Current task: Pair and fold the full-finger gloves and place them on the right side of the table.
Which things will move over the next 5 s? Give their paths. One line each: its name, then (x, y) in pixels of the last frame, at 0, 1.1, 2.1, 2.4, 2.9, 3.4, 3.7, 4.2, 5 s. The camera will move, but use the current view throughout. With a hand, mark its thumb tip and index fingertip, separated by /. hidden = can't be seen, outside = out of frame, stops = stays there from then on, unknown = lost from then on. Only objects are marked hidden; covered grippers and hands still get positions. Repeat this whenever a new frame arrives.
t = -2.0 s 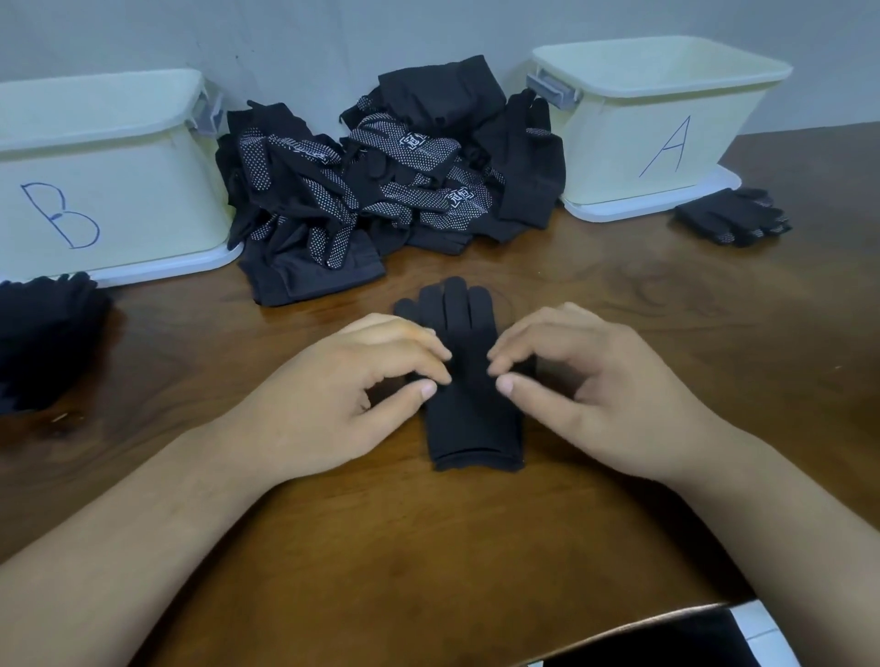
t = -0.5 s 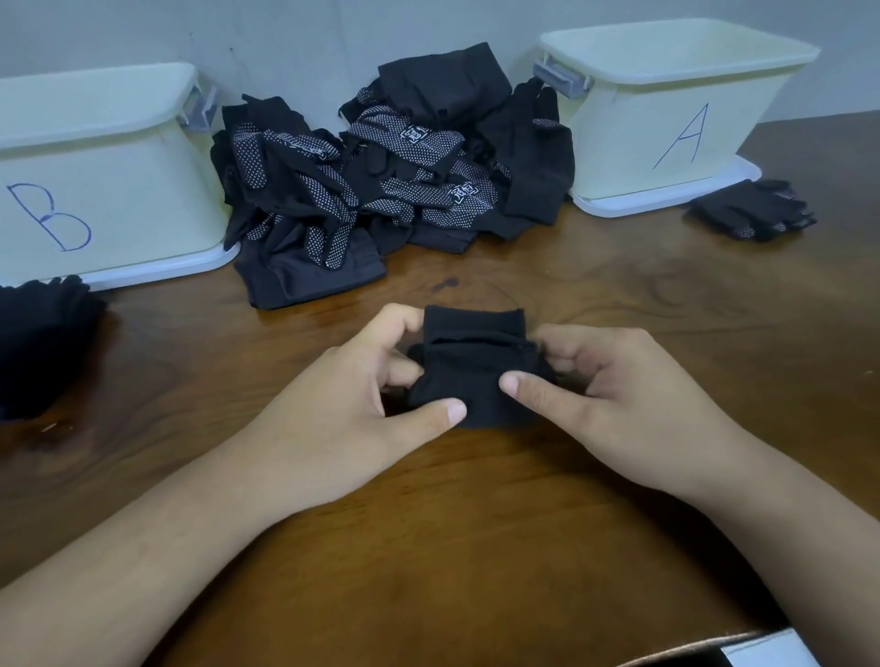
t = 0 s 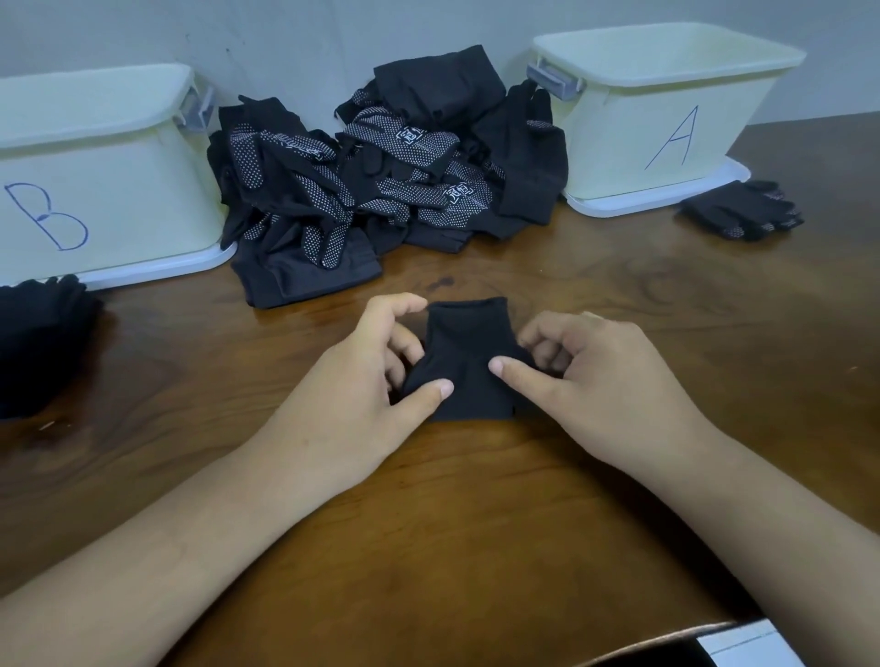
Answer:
pair of black full-finger gloves: (469, 366) (464, 372) (658, 204) (746, 167) (763, 176) (753, 196) (749, 199) (751, 191) (751, 191)
left hand: (447, 384)/(426, 297) (427, 328)/(443, 294) (642, 244)/(648, 185) (726, 184)/(737, 145) (739, 151)/(761, 151) (741, 190)/(745, 182) (737, 198)/(738, 186) (689, 206)/(699, 192) (417, 314)/(409, 331)
right hand: (495, 363)/(520, 364) (499, 342)/(488, 347) (691, 186)/(669, 171) (780, 141)/(762, 130) (787, 144)/(777, 131) (777, 163)/(766, 159) (767, 177)/(754, 173) (752, 167)/(745, 154) (515, 256)/(500, 243)

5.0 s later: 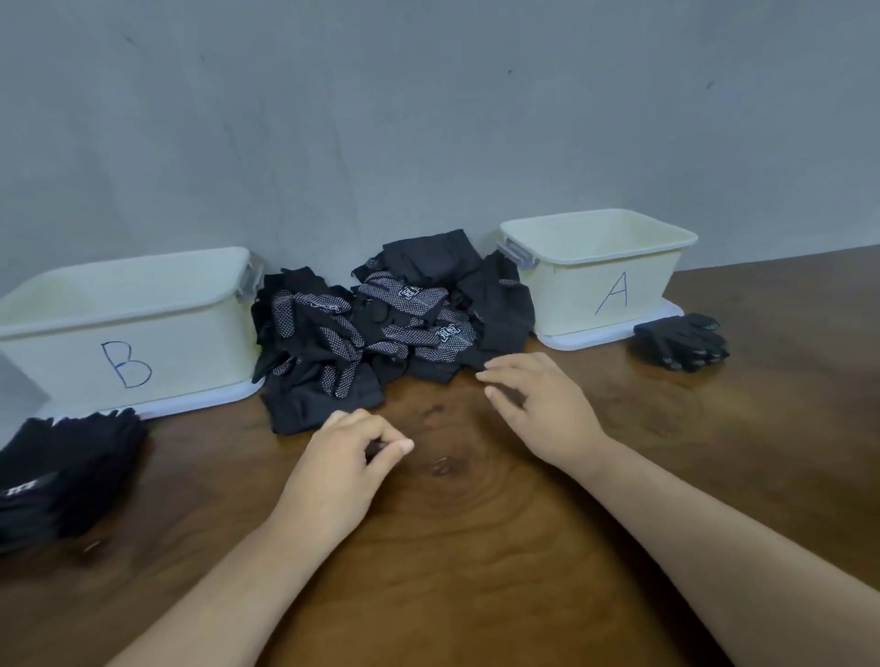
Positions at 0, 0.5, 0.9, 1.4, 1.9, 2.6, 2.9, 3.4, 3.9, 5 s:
black glove with white grip dots: (445, 340) (445, 340) (451, 346) (445, 447) (458, 464) (457, 467) (452, 477) stops
left hand: (410, 441)/(403, 456) (361, 404)/(366, 419) (392, 420)/(381, 437) (407, 431)/(411, 417) (435, 470)/(438, 436) (459, 489)/(452, 427) (455, 529)/(436, 427) (439, 492)/(431, 418) (427, 518)/(425, 428) (428, 468)/(425, 429)
right hand: (490, 389)/(478, 378) (451, 371)/(436, 368) (474, 373)/(465, 365) (440, 452)/(454, 473) (458, 424)/(452, 413) (458, 427)/(444, 404) (455, 506)/(441, 415) (469, 474)/(450, 413) (478, 500)/(451, 413) (474, 363)/(474, 349)

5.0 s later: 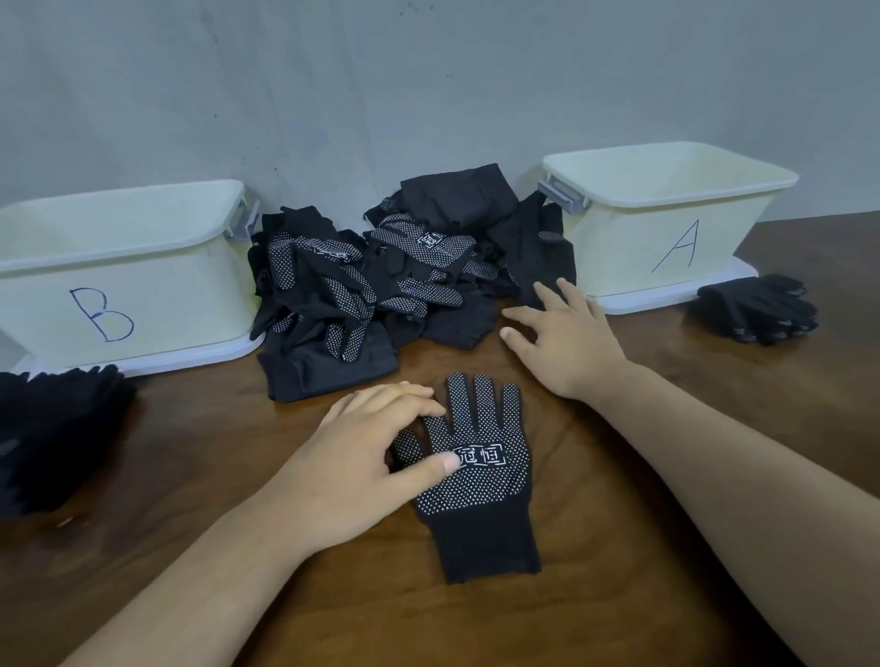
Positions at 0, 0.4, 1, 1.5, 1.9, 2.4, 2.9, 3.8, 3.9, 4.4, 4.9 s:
black glove with white grip dots: (477, 470) (481, 489) (477, 505) (477, 505) (477, 505) (477, 505) (477, 505) (474, 439) (477, 437) (481, 438) (484, 454)
black glove with white grip dots: (539, 250) (532, 289) (460, 359) (426, 380) (441, 341) (449, 346) (460, 440) (485, 408) (487, 406) (487, 407) (486, 440)
left hand: (452, 456)/(449, 404) (466, 505)/(460, 424) (393, 358)/(400, 329) (350, 317)/(352, 363) (343, 330)/(355, 349) (360, 350)/(361, 386) (378, 360)/(356, 406) (444, 453)/(429, 386) (449, 456)/(430, 382) (443, 456)/(450, 418) (476, 469)/(465, 447)
right hand: (507, 326)/(506, 309) (543, 300)/(544, 251) (455, 292)/(446, 272) (431, 312)/(437, 315) (444, 260)/(440, 261) (463, 291)/(455, 290) (483, 437)/(496, 424) (498, 466)/(463, 449) (493, 451)/(460, 432) (485, 457)/(453, 430) (501, 424)/(473, 399)

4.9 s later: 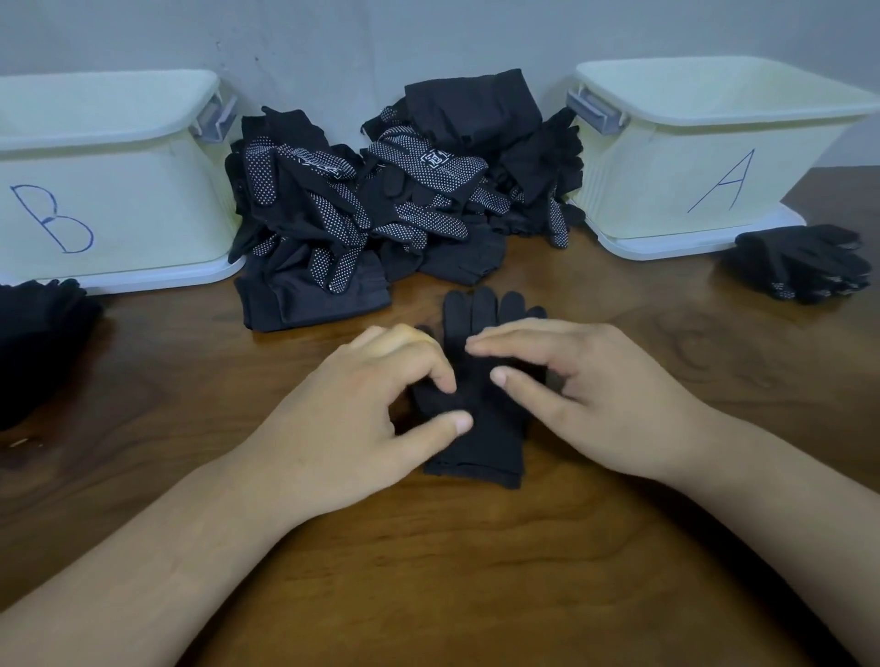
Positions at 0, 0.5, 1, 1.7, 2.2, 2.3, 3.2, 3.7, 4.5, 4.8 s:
black glove with white grip dots: (477, 400) (479, 401) (499, 416) (506, 415) (508, 414) (508, 415) (503, 382) (497, 399) (508, 408) (504, 400)
black glove with white grip dots: (481, 385) (481, 389) (501, 404) (505, 404) (506, 403) (506, 404) (500, 376) (494, 392) (507, 402) (502, 394)
left hand: (467, 416)/(457, 392) (471, 446)/(461, 403) (507, 422)/(495, 339) (460, 463)/(497, 449) (489, 511)/(493, 491) (487, 509)/(488, 492) (485, 440)/(480, 354) (481, 394)/(482, 358) (477, 389)/(499, 358) (481, 433)/(482, 406)
right hand: (499, 369)/(470, 340) (494, 380)/(468, 319) (500, 376)/(481, 312) (545, 364)/(529, 372) (547, 459)/(540, 422) (545, 468)/(539, 423) (520, 398)/(530, 415) (523, 428)/(548, 414) (524, 400)/(494, 391) (498, 409)/(496, 408)

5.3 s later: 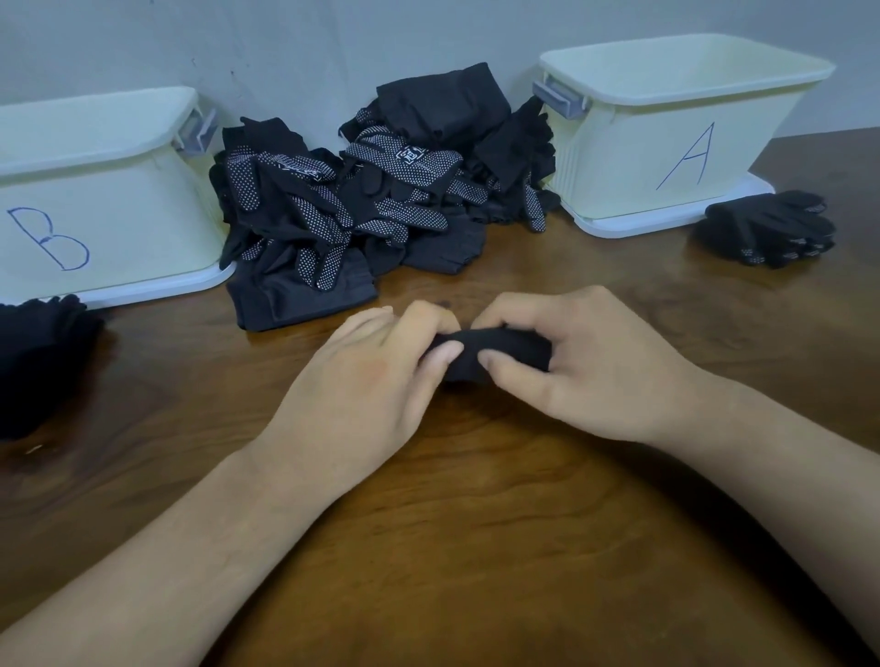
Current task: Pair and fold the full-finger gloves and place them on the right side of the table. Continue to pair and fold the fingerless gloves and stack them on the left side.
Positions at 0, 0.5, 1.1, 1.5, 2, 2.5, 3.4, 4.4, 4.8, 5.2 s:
black glove with white grip dots: (491, 356) (480, 343) (466, 322) (499, 282) (718, 191) (776, 200) (762, 218) stops
black glove with white grip dots: (491, 352) (480, 339) (466, 317) (499, 277) (720, 186) (778, 195) (763, 214) stops
black fingerless glove: (301, 293) (301, 293) (301, 293) (301, 293) (301, 293) (301, 293) (301, 293) (301, 293) (301, 293) (331, 322)
left hand: (447, 338)/(446, 335) (425, 331)/(432, 270) (398, 304)/(418, 270) (486, 298)/(464, 230) (743, 197)/(712, 146) (730, 196)/(763, 164) (729, 218)/(750, 185) (374, 337)/(392, 329) (324, 268)/(334, 308) (263, 281)/(272, 274)
right hand: (488, 352)/(479, 349) (499, 306)/(482, 301) (498, 312)/(479, 254) (543, 275)/(534, 235) (765, 185)/(772, 154) (845, 166)/(852, 149) (834, 196)/(832, 183) (511, 298)/(497, 282) (384, 285)/(375, 266) (365, 312)/(353, 314)

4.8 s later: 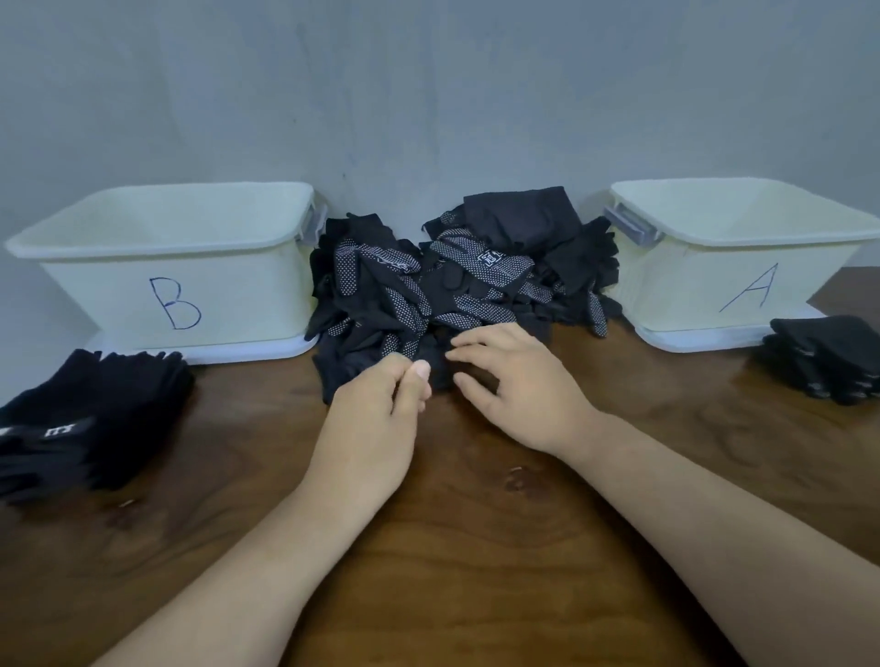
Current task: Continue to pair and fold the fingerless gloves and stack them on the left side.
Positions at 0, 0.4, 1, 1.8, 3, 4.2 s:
black fingerless glove: (360, 364) (396, 399) (441, 432) (495, 468) (497, 516) (517, 510)
black fingerless glove: (513, 342) (513, 342) (513, 342) (513, 342) (565, 373) (581, 400)
black glove with white grip dots: (474, 312) (474, 312) (474, 312) (474, 312) (508, 368) (422, 368)
left hand: (420, 364)/(423, 400) (355, 363)/(364, 358) (401, 386)/(414, 353) (449, 442)/(469, 405) (499, 458)/(467, 481) (463, 409)/(471, 403)
right hand: (461, 377)/(451, 357) (440, 402)/(426, 400) (493, 454)/(472, 440) (507, 472)/(471, 418) (554, 407)/(563, 381) (620, 420)/(581, 408)

